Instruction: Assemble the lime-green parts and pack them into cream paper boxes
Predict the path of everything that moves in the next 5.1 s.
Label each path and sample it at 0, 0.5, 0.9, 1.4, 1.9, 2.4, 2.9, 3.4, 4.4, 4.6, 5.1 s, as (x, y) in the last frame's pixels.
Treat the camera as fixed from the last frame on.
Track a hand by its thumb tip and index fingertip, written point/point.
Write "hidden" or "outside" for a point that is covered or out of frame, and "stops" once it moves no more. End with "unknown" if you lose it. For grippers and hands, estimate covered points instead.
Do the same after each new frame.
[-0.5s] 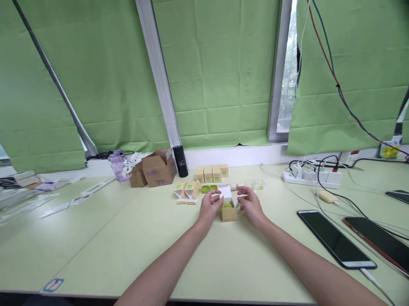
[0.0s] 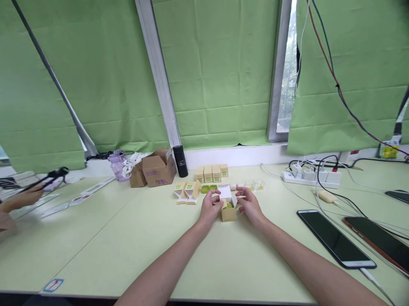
right hand: (238, 200)/(237, 190) (236, 200)/(235, 191) (232, 199)/(232, 192) (230, 201)/(231, 193) (230, 202)/(231, 193) (231, 202)/(231, 193) (231, 202)/(229, 198) (231, 205)/(231, 204) (232, 203)/(231, 196) (232, 204)/(231, 196) (239, 200)/(236, 189)

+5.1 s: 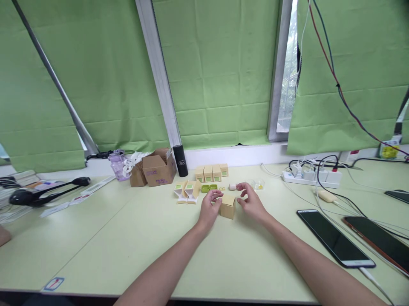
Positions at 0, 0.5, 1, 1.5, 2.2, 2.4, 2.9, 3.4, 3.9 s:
cream paper box: (228, 207) (231, 201) (232, 201) (231, 200) (228, 176) (228, 176) (227, 175) stops
left hand: (223, 199)/(221, 194) (216, 198)/(217, 194) (216, 200)/(218, 197) (216, 203)/(219, 199) (218, 204)/(221, 201) (219, 205)/(222, 201) (220, 206)/(223, 202) (220, 208)/(224, 203) (218, 205)/(222, 202)
right hand: (238, 200)/(236, 188) (241, 199)/(240, 189) (242, 209)/(235, 194) (237, 203)/(233, 192) (233, 179)/(231, 171) (234, 179)/(233, 171) (230, 182)/(228, 178) (230, 180)/(227, 177) (234, 190)/(230, 189)

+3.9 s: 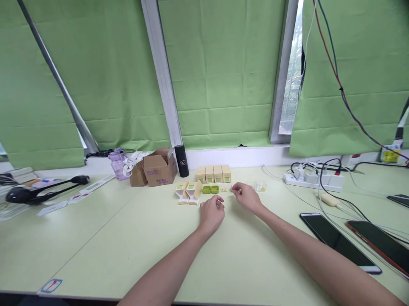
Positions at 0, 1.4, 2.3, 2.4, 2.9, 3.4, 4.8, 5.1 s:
lime-green plastic shell: (215, 190) (220, 194) (230, 200) (230, 199) stops
left hand: (220, 206)/(224, 203) (214, 200)/(218, 200) (224, 206)/(227, 202) (223, 204)/(225, 197) (224, 206)/(228, 195) (224, 204)/(227, 194) (223, 199)/(224, 200) (225, 203)/(226, 198)
right hand: (236, 192)/(232, 191) (236, 212)/(231, 209) (234, 207)/(231, 197) (234, 206)/(232, 195) (234, 206)/(231, 193) (234, 203)/(234, 189) (232, 202)/(231, 191) (233, 200)/(232, 192)

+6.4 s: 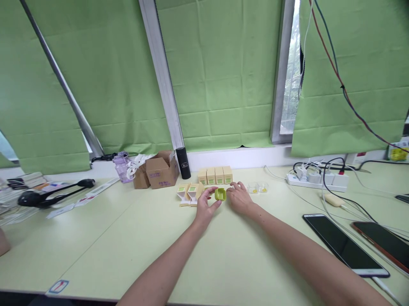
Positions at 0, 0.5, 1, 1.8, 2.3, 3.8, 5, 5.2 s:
lime-green plastic shell: (220, 194) (221, 194) (225, 198) (228, 199) (230, 202) stops
small yellow loop piece: (228, 191) (231, 205) (236, 197) (235, 199) (234, 202) (233, 205) hidden hidden
left hand: (221, 201)/(217, 189) (222, 200)/(218, 189) (226, 204)/(222, 191) (228, 206)/(225, 193) (231, 209)/(228, 196) (232, 212)/(231, 198) (227, 201)/(227, 204) (227, 201)/(227, 204)
right hand: (234, 198)/(227, 197) (236, 204)/(232, 204) (239, 194)/(236, 199) (235, 201)/(234, 198) (237, 202)/(231, 200) (237, 204)/(232, 206) (238, 209)/(230, 197) (238, 208)/(230, 197)

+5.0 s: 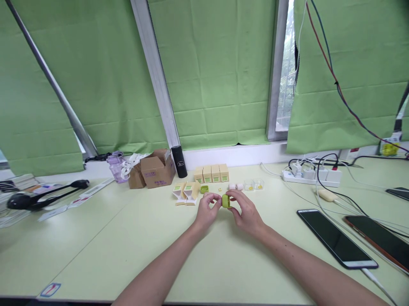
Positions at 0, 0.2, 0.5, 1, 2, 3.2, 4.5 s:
left hand: (222, 199)/(223, 202) (222, 199)/(223, 202) (222, 199)/(222, 202) (221, 198)/(221, 202) (216, 197)/(216, 193) (223, 205)/(223, 193) (224, 207)/(230, 196)
right hand: (233, 206)/(225, 195) (233, 206)/(225, 195) (233, 206)/(225, 195) (232, 205)/(226, 194) (233, 205)/(226, 192) (233, 204)/(225, 200) (231, 195)/(232, 202)

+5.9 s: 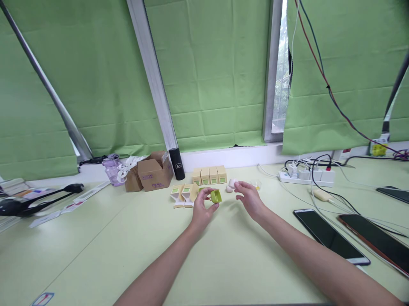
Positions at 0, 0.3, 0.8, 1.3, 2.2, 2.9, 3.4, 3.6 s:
lime-green plastic shell: (216, 196) (215, 197) (217, 198) (218, 198) (222, 202) (224, 202) stops
pinkish-white plastic insert: (233, 183) (232, 192) (233, 197) (230, 195) (228, 201) stops
left hand: (219, 204)/(214, 192) (219, 204)/(213, 192) (219, 206)/(215, 193) (218, 207)/(216, 193) (223, 210)/(223, 196) (226, 210)/(222, 197) stops
right hand: (235, 183)/(232, 186) (235, 192)/(233, 192) (231, 200)/(232, 193) (231, 198)/(229, 192) (227, 199)/(225, 202) stops

